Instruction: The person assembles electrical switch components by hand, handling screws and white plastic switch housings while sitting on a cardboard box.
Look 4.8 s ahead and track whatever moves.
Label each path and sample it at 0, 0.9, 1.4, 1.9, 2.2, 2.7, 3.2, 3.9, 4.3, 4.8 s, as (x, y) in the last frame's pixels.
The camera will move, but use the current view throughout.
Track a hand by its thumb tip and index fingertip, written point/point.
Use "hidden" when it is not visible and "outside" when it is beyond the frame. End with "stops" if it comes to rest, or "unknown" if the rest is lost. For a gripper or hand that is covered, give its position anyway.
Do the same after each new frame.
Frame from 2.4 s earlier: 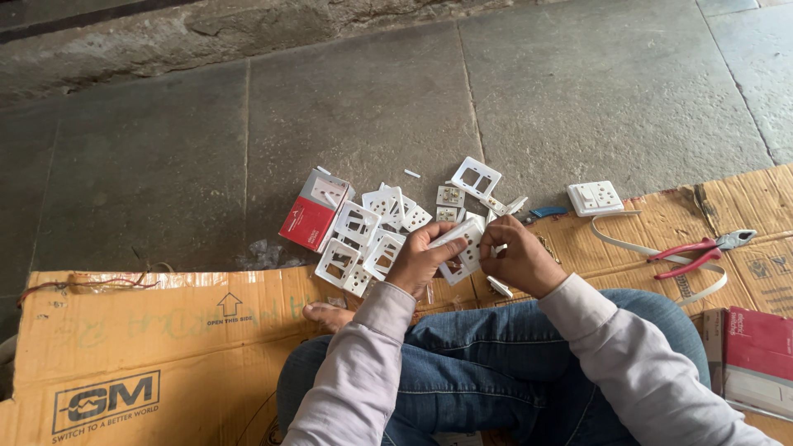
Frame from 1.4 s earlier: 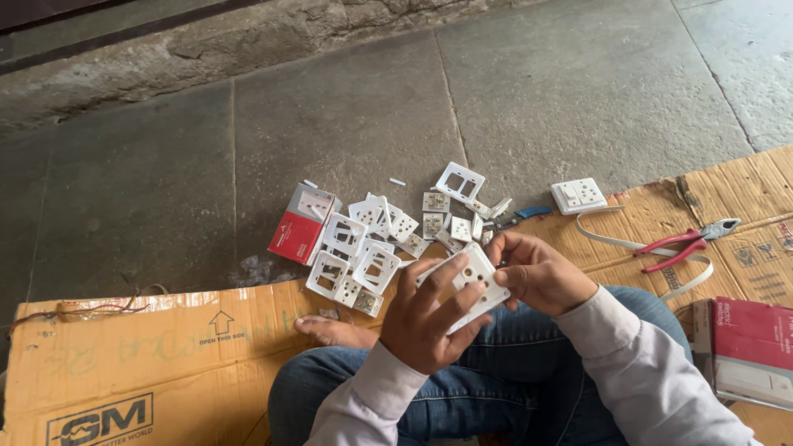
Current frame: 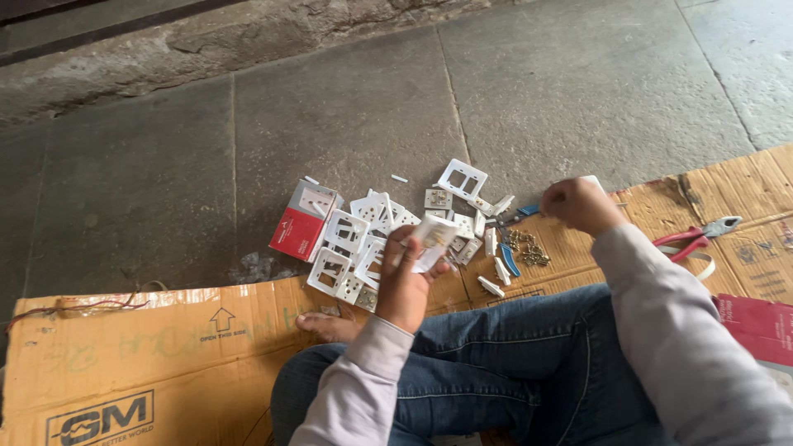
left hand: (411, 243)/(418, 229) (389, 234)/(413, 228) (401, 236)/(416, 229) (412, 236)/(422, 232) (418, 237)/(429, 234) (399, 231)/(434, 231) (399, 232)/(433, 231) (400, 233)/(431, 228) (399, 230)/(415, 227) (404, 231)/(419, 229)
right hand: (548, 207)/(544, 207) (506, 203)/(509, 205) (451, 241)/(454, 236) (456, 243)/(453, 236) (460, 247)/(465, 239) (460, 260)/(453, 247) (460, 263)/(461, 249) (459, 261)/(459, 251) (522, 214)/(523, 215) (520, 234)/(528, 231)

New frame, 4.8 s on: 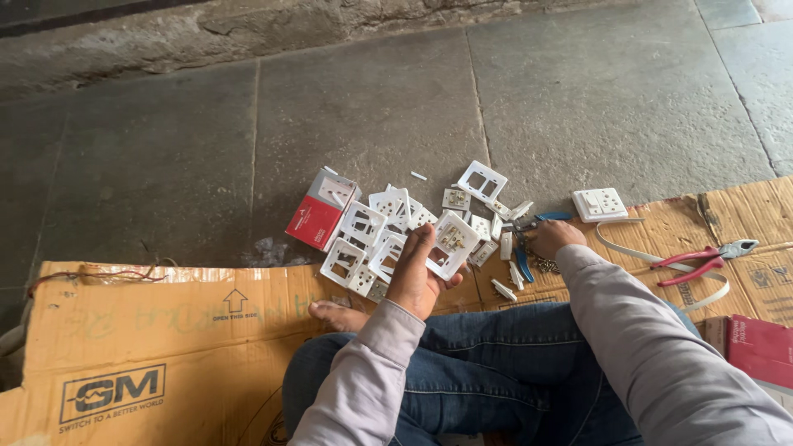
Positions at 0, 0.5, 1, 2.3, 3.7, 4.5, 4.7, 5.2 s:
white socket faceplate: (450, 244) (459, 251) (458, 256) (457, 255) (436, 230) (451, 230) (461, 234) (461, 231)
small white switch module: (483, 253) hidden hidden hidden (482, 253) (482, 242) (464, 254) (455, 245)
left hand: (425, 227)/(439, 227) (440, 233)/(447, 234) (444, 234)/(451, 236) (438, 235)/(447, 237) (442, 253)/(442, 207) (443, 227)/(445, 213) (440, 230)/(453, 221) (464, 245)/(457, 222)
right hand: (534, 241)/(543, 237) (471, 240)/(472, 234) (466, 240)/(468, 235) (478, 241)/(451, 238) (483, 256)/(491, 234) (476, 253)/(485, 228) (453, 271)/(464, 241) (473, 258)/(481, 219)

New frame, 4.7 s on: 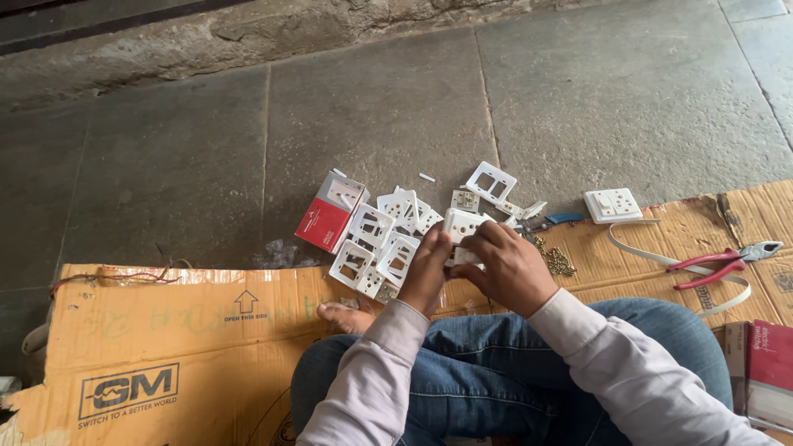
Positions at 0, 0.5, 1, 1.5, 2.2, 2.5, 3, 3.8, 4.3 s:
white socket faceplate: (463, 235) (464, 232) (443, 226) (448, 229) (462, 231) (467, 232) (466, 233) (466, 242) (466, 242)
small white switch module: (466, 255) (457, 246) (437, 240) (438, 240) (453, 241) (457, 244) (456, 243) (453, 248) hidden
left hand: (443, 232)/(456, 222) (466, 246)/(460, 224) (449, 244)/(433, 214) (447, 247)/(437, 212) (462, 248)/(450, 213) (469, 254)/(457, 215) (465, 251)/(457, 216) (463, 257)/(457, 220) (477, 264)/(469, 226)
right hand: (456, 272)/(466, 242) (475, 258)/(483, 220) (546, 244)/(556, 240) (543, 240)/(545, 239) (479, 258)/(484, 248) (476, 261)/(482, 250) (491, 254)/(501, 246) (536, 241)/(540, 240) (480, 258)/(475, 246)

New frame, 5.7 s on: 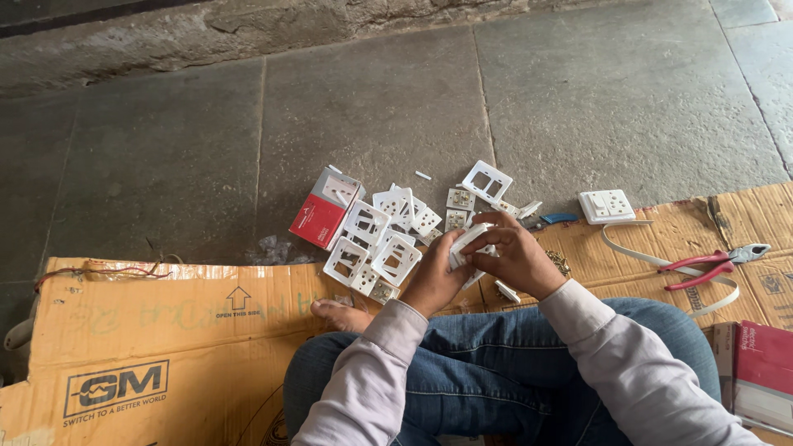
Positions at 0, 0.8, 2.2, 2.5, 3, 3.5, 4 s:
white socket faceplate: (471, 249) (463, 241) (456, 218) (446, 214) (447, 216) (445, 216) (458, 219)
small white switch module: hidden (451, 251) (447, 230) (437, 226) (438, 228) (437, 228) (451, 231)
left hand: (477, 264)/(462, 229) (454, 251)/(456, 225) (419, 221)/(434, 217) (409, 218)/(432, 215) (408, 218)/(430, 213) (406, 219)/(431, 216) (420, 226)/(450, 225)
right hand: (470, 262)/(469, 252) (497, 224)/(485, 220) (554, 222)/(555, 233) (555, 251)/(558, 241) (552, 252)/(553, 244) (550, 250)/(561, 248) (481, 228)/(481, 220)

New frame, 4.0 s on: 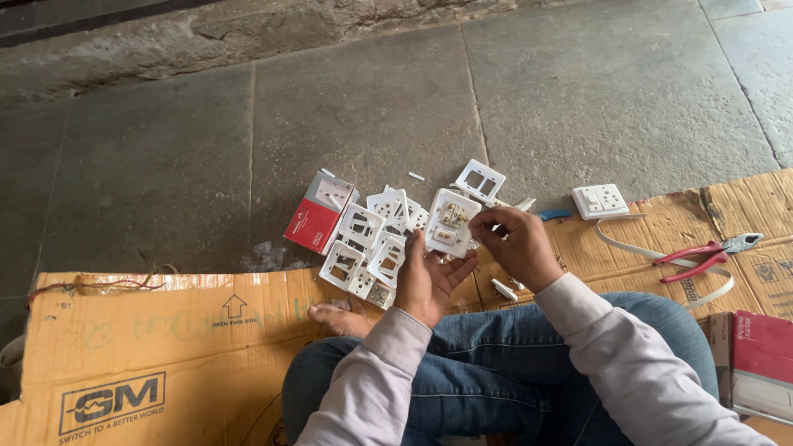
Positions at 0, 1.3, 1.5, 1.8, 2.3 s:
right hand: (475, 231)/(475, 223) (469, 252)/(461, 242) stops

